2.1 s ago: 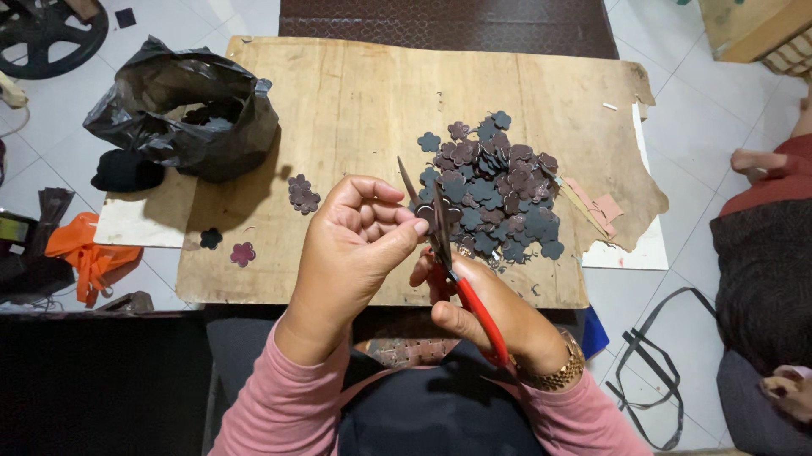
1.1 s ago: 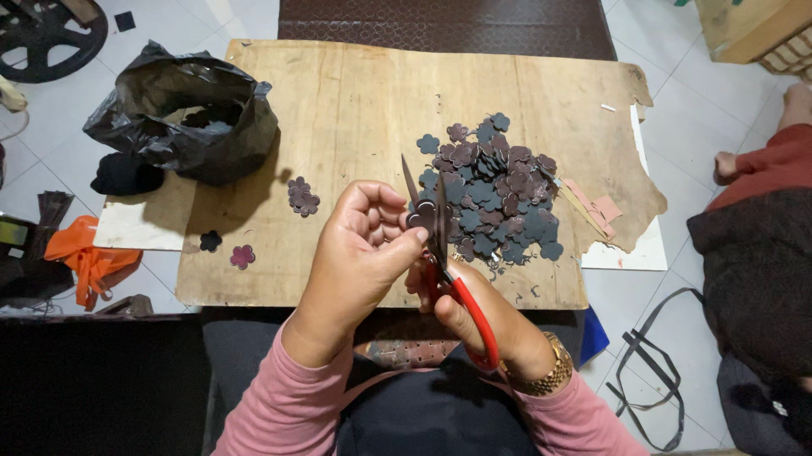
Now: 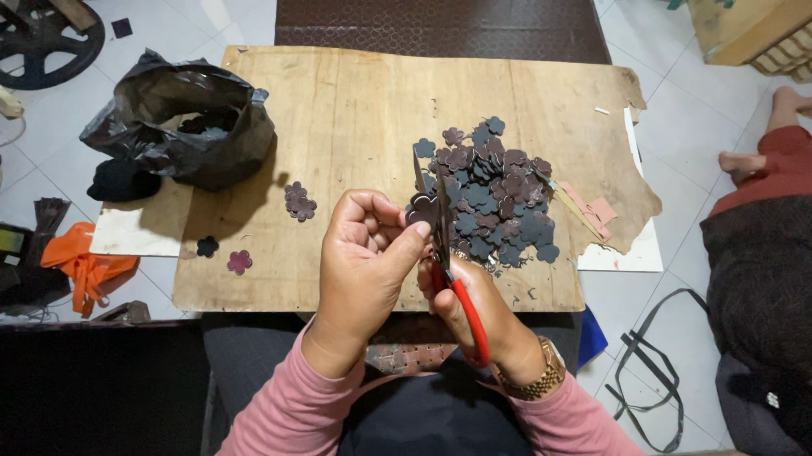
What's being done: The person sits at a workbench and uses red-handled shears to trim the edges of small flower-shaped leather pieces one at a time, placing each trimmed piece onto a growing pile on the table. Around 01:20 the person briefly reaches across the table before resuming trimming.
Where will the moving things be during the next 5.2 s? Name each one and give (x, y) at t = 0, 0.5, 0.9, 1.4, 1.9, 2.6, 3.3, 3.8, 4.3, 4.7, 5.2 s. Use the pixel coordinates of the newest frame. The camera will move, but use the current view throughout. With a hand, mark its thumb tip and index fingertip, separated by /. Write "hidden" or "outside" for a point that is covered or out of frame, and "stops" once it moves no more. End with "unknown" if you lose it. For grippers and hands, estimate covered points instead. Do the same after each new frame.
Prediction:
red-handled shears: (447, 271) (447, 272) (453, 270) (451, 271) (453, 272) (457, 272) (458, 268) (467, 256) (450, 264) (446, 271) (446, 272)
dark brown leather flower piece: (424, 212) (427, 213) (430, 221) (428, 225) (433, 227) (439, 229) (442, 231) (422, 227) (406, 215) stops
left hand: (421, 228)/(394, 210) (422, 224)/(413, 212) (431, 233)/(421, 226) (427, 232)/(420, 225) (431, 236)/(427, 232) (436, 238)/(433, 234) (439, 239)/(428, 239) (419, 230)/(419, 221) (410, 219)/(418, 207) (409, 222)/(400, 209) (405, 223)/(407, 193)
right hand: (444, 300)/(427, 287) (447, 307)/(425, 291) (461, 308)/(413, 283) (452, 309)/(430, 290) (459, 310)/(422, 287) (462, 308)/(427, 285) (452, 297)/(435, 289) (466, 287)/(430, 265) (440, 302)/(415, 257) (434, 310)/(414, 263) (431, 311)/(412, 261)

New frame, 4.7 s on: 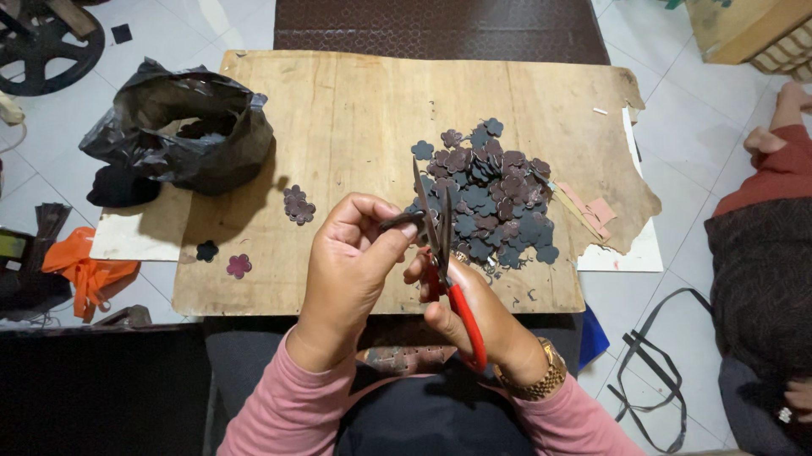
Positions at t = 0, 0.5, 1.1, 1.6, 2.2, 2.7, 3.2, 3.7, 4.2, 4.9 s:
dark brown leather flower piece: (402, 220) (404, 215) (421, 228) (420, 230) (417, 232) (414, 225) (417, 226) (423, 219) (430, 217) (425, 225)
left hand: (406, 226)/(397, 213) (402, 226)/(404, 197) (408, 238)/(406, 225) (407, 244)/(393, 222) (406, 243)/(383, 219) (405, 238)/(382, 213) (411, 238)/(385, 217) (417, 233)/(390, 213) (424, 231)/(397, 220) (420, 237)/(394, 211)
right hand: (431, 313)/(412, 266) (429, 315)/(410, 264) (426, 324)/(410, 274) (439, 332)/(404, 278) (441, 324)/(407, 301) (444, 315)/(410, 301) (443, 312)/(409, 295) (445, 325)/(406, 274) (449, 314)/(414, 279) (453, 322)/(411, 296)

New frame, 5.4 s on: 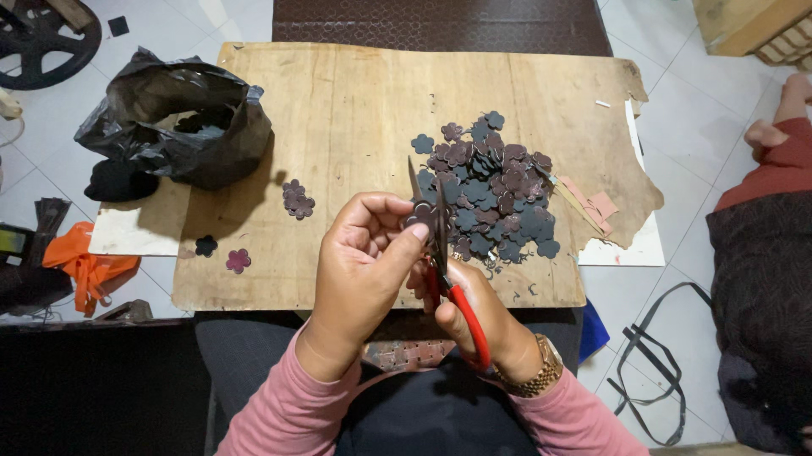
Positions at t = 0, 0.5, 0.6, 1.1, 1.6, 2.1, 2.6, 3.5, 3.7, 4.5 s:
red-handled shears: (443, 274) (444, 276) (444, 276) (448, 273) (452, 272) (455, 273) (458, 271) (459, 275) (461, 274) (463, 282)
dark brown leather flower piece: (424, 218) (426, 225) (426, 225) (432, 228) (438, 237) (441, 238) (448, 238) (456, 248) (458, 244) (461, 256)
left hand: (423, 231)/(410, 210) (423, 232)/(412, 226) (423, 234)/(412, 225) (427, 239)/(419, 232) (432, 242)/(424, 236) (436, 246)/(433, 241) (442, 244)/(435, 248) (449, 253)/(443, 250) (450, 247)/(444, 245) (452, 261)/(445, 257)
right hand: (447, 314)/(414, 284) (452, 318)/(411, 281) (452, 321)/(410, 281) (464, 319)/(411, 280) (464, 316)/(413, 282) (465, 319)/(412, 275) (462, 312)/(426, 286) (467, 320)/(418, 265) (467, 318)/(420, 277) (469, 337)/(419, 268)

